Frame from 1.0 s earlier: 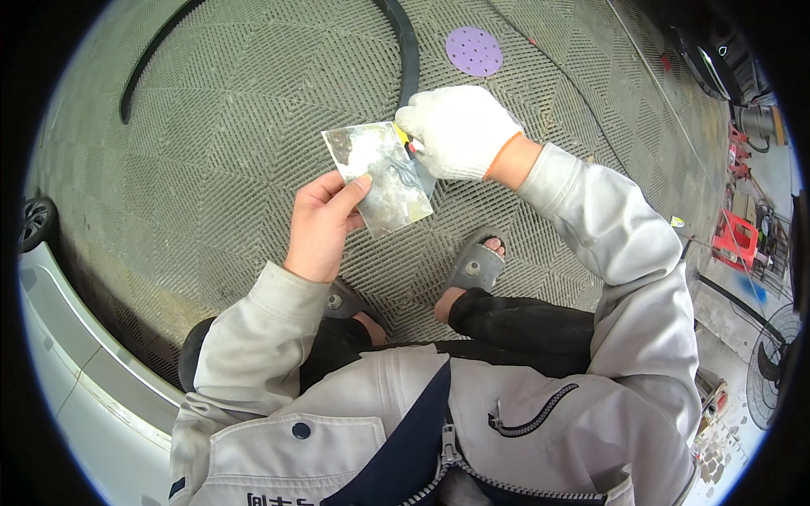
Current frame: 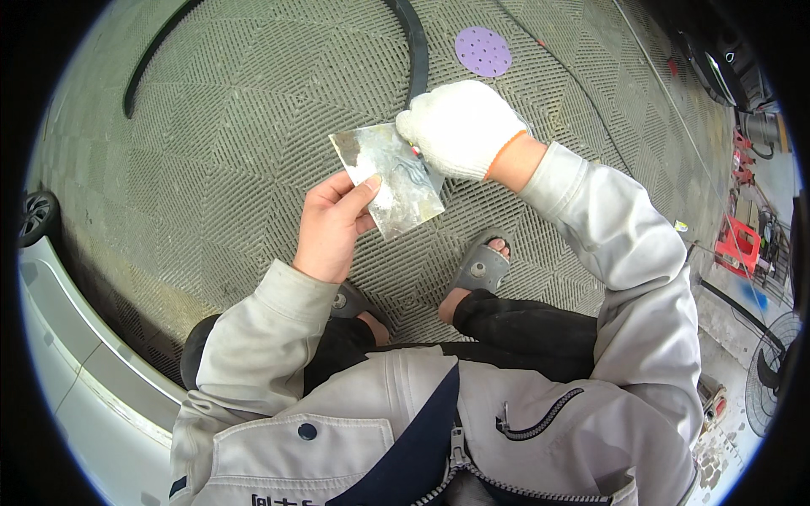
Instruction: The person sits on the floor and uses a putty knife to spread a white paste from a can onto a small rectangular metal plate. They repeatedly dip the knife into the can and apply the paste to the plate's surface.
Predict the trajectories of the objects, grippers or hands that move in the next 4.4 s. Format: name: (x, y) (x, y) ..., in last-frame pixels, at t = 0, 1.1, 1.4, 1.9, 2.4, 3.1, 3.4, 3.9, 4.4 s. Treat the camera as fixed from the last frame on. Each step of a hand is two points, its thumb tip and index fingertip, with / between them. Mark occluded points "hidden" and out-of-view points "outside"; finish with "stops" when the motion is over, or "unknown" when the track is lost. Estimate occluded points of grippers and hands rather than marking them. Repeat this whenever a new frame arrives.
rectangular metal plate with paste: (387, 180) (387, 181) (389, 181) (386, 178) (393, 180) (393, 184) (393, 186) (370, 171) (323, 139)
small white hardener tube with red tip: (418, 152) (414, 153) (415, 153) (434, 129) (425, 147) (422, 153) (419, 154) (494, 114) hidden
left hand: (373, 181)/(386, 172) (372, 180)/(387, 172) (372, 180)/(387, 171) (368, 177)/(384, 167) (373, 179)/(391, 171) (376, 182)/(390, 174) (377, 185)/(392, 178) (350, 168)/(365, 159) (299, 144)/(312, 132)
right hand: (418, 142)/(423, 133) (415, 144)/(426, 131) (417, 138)/(428, 130) (430, 125)/(435, 113) (427, 146)/(428, 137) (433, 152)/(427, 141) (430, 146)/(432, 137) (494, 116)/(501, 108) (476, 136)/(468, 117)

